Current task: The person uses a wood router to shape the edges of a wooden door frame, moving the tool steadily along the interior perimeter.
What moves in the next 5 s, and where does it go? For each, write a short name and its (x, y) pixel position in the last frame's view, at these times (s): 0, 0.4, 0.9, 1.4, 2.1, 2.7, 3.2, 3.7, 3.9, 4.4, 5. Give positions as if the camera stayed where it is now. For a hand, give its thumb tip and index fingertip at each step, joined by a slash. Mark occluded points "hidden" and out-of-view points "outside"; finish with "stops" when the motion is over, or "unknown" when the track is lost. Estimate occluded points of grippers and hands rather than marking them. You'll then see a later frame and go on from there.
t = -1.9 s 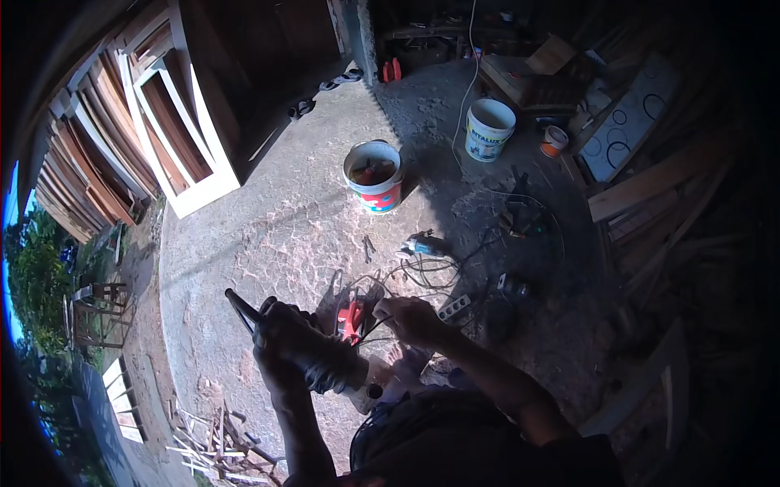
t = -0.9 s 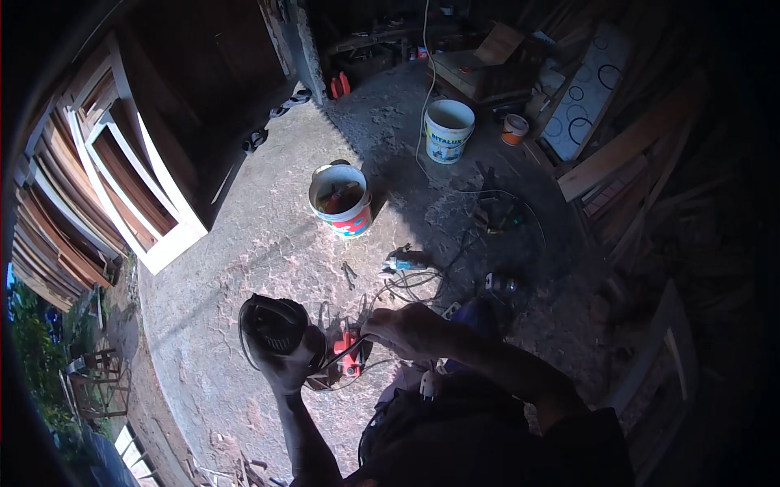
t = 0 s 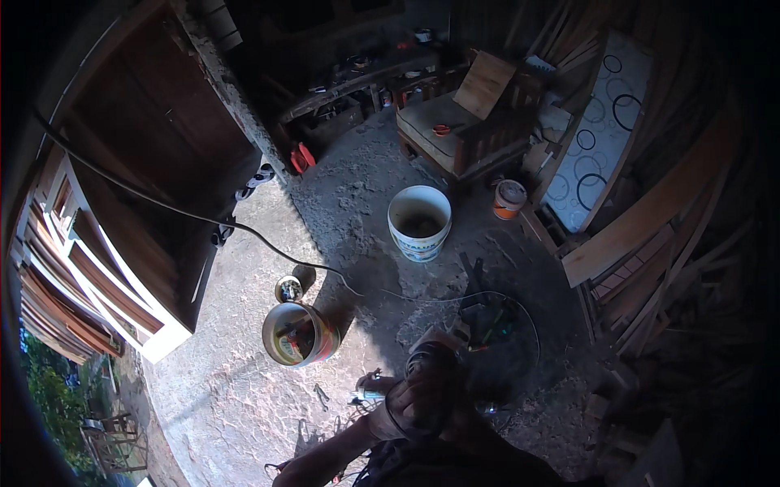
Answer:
dark trim router with wooden base: (429, 381) (476, 283) (421, 217) (419, 238) (421, 223) hidden hidden hidden hidden hidden hidden
silver trim router with red band: (481, 406) (481, 406) (481, 406) (481, 406) (481, 406) (481, 406) (480, 406) (499, 405) (517, 423) outside outside
left hand: (438, 421)/(441, 397) (453, 352)/(459, 325) (413, 320)/(407, 311) (411, 306)/(410, 303) (402, 310)/(401, 308) (397, 311)/(397, 306) (408, 306)/(411, 301) (439, 322)/(442, 319) (500, 364)/(508, 354) (599, 442)/(592, 438) outside
right hand: (449, 376)/(416, 381) (490, 289)/(477, 287) (425, 216)/(422, 218) (423, 236)/(423, 241) (435, 271)/(438, 273) (449, 405)/(453, 409) (460, 397)/(462, 409) (476, 389)/(478, 393) (479, 401)/(497, 416) (544, 462)/(560, 472) outside

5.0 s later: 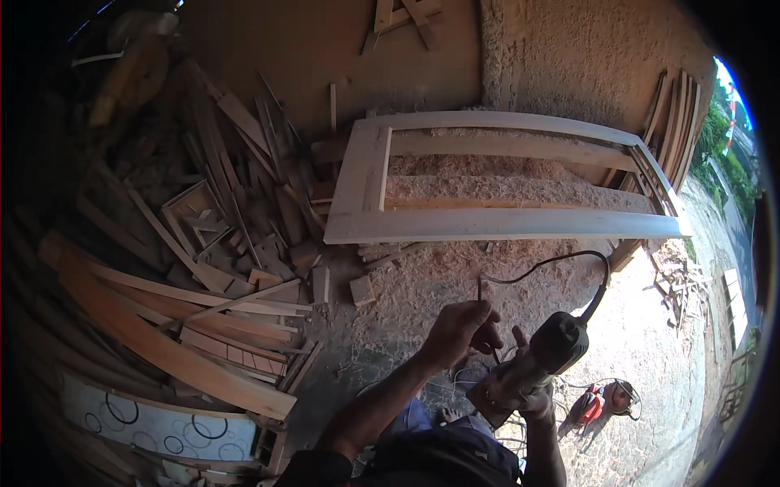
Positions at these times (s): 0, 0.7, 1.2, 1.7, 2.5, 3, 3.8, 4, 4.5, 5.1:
silver trim router with red band: (536, 363) (544, 368) (593, 477) outside (534, 460) (482, 457) (467, 478) (467, 479) (474, 478) (488, 464)
left hand: (481, 302)/(492, 319) (458, 310)/(475, 316) (378, 301)/(377, 301) (367, 240)/(368, 241) (523, 341)/(515, 347) (505, 375)/(499, 371) (513, 393)/(511, 385) (514, 395)/(512, 386) (509, 393)/(508, 388) (462, 356)/(460, 344)
right hand: (509, 403)/(513, 341) (536, 413)/(549, 368) outside/(584, 476) outside/(540, 477) (515, 455)/(520, 450) (480, 444)/(482, 447) (475, 465)/(472, 474) (475, 468)/(472, 476) (484, 465)/(478, 475) (489, 450)/(488, 460)

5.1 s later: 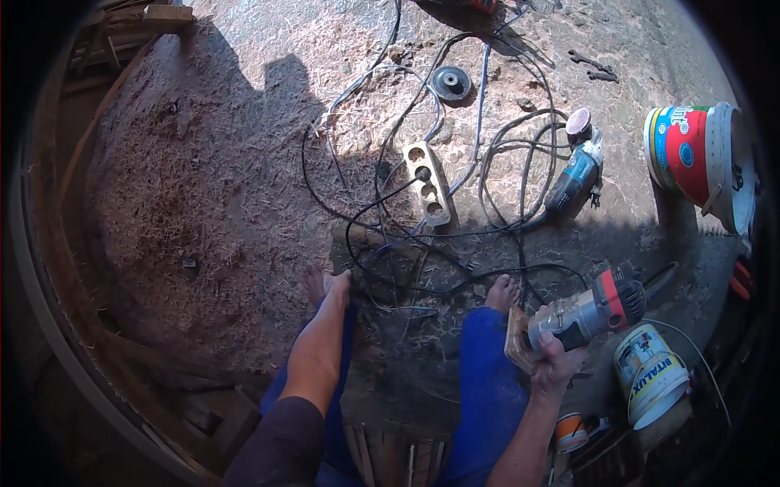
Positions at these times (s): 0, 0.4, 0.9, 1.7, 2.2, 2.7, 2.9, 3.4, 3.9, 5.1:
silver trim router with red band: (581, 318) (536, 304) (503, 364) hidden hidden hidden hidden hidden hidden hidden
brown dusty rag: (369, 261) (237, 241) (281, 445) hidden hidden hidden hidden hidden hidden hidden
left hand: (350, 270)/(334, 271) (275, 257)/(270, 255) (299, 400)/(299, 374) unknown
right hand: (546, 336)/(571, 302) (497, 334)/(519, 295) (479, 390)/(477, 345) unknown

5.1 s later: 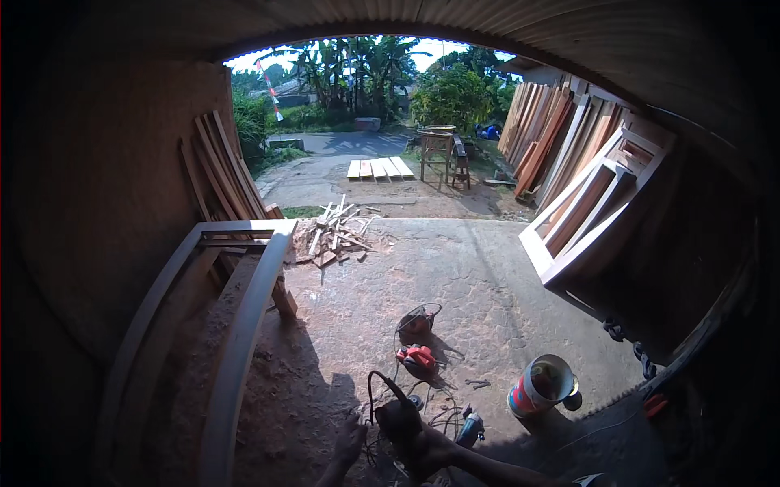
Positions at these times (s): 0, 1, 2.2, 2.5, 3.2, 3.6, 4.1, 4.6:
silver trim router with red band: (401, 425) (200, 441) (100, 447) (87, 455) (90, 455) (103, 457) (108, 458) (110, 461)
left hand: (362, 425)/(360, 421) outside unknown
right hand: (402, 457)/(395, 435) (207, 466)/(195, 444) (112, 473)/(98, 447) (103, 474)/(91, 451) (108, 473)/(97, 457) (113, 476)/(104, 459) (114, 479)/(105, 466) (114, 480)/(105, 467)

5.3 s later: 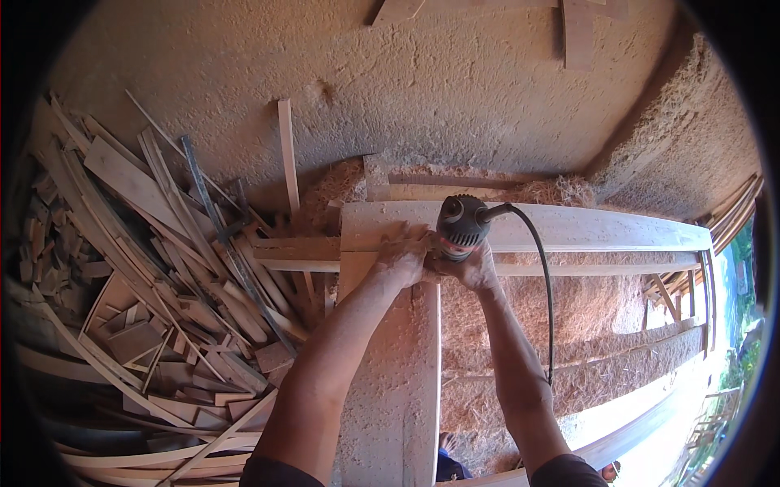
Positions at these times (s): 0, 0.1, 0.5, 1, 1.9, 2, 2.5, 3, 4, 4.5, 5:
silver trim router with red band: (459, 231) (460, 229) (453, 238) (446, 263) (444, 237) (445, 235) (446, 230) (449, 231) (436, 258) (439, 241) (438, 232)
left hand: (437, 287)/(436, 231) (436, 286)/(434, 231) (437, 293)/(430, 237) (435, 309)/(424, 256) (429, 293)/(428, 237) (430, 291)/(428, 235) (430, 278)/(428, 244) (432, 288)/(430, 231) (427, 301)/(419, 257) (429, 295)/(428, 246) (428, 287)/(425, 238)
right hand: (433, 263)/(441, 229) (433, 262)/(442, 231) (428, 269)/(446, 225) (422, 294)/(442, 244) (420, 266)/(444, 226) (421, 264)/(445, 224) (422, 258)/(447, 218) (424, 262)/(444, 222) (417, 282)/(434, 238) (422, 267)/(438, 228) (419, 263)/(436, 222)

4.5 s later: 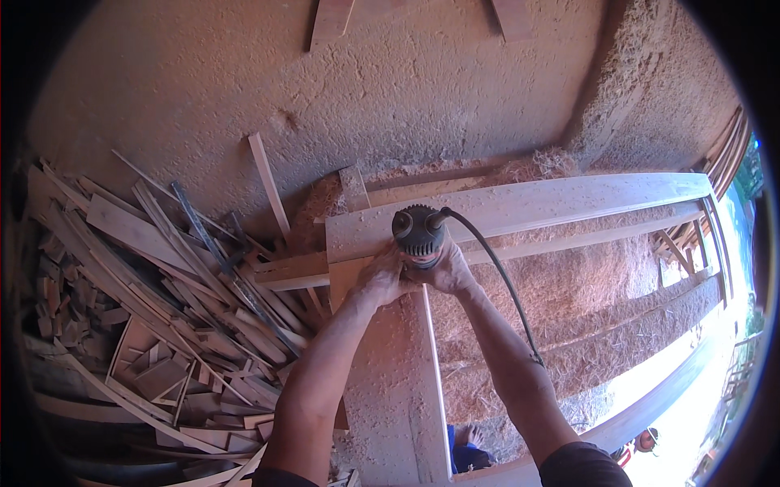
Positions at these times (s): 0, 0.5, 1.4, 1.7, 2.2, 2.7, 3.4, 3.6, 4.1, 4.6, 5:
silver trim router with red band: (419, 239) (416, 230) (419, 225) (417, 232) (428, 263) (433, 314) (429, 334) (430, 323) (425, 291) (422, 263) (418, 260)
left hand: (421, 292)/(413, 245) (418, 285)/(409, 238) (417, 282)/(407, 232) (418, 289)/(408, 238) (428, 312)/(420, 264) (432, 354)/(429, 308) (430, 367)/(421, 324) (431, 358)/(424, 317) (436, 334)/(425, 292) (421, 307)/(416, 265) (426, 308)/(417, 263)
right hand: (403, 267)/(413, 226) (398, 263)/(409, 221) (397, 259)/(414, 214) (397, 266)/(411, 220) (412, 293)/(418, 251) (418, 344)/(426, 300) (416, 364)/(425, 315) (416, 351)/(424, 306) (415, 318)/(420, 278) (409, 296)/(413, 248) (404, 294)/(411, 240)

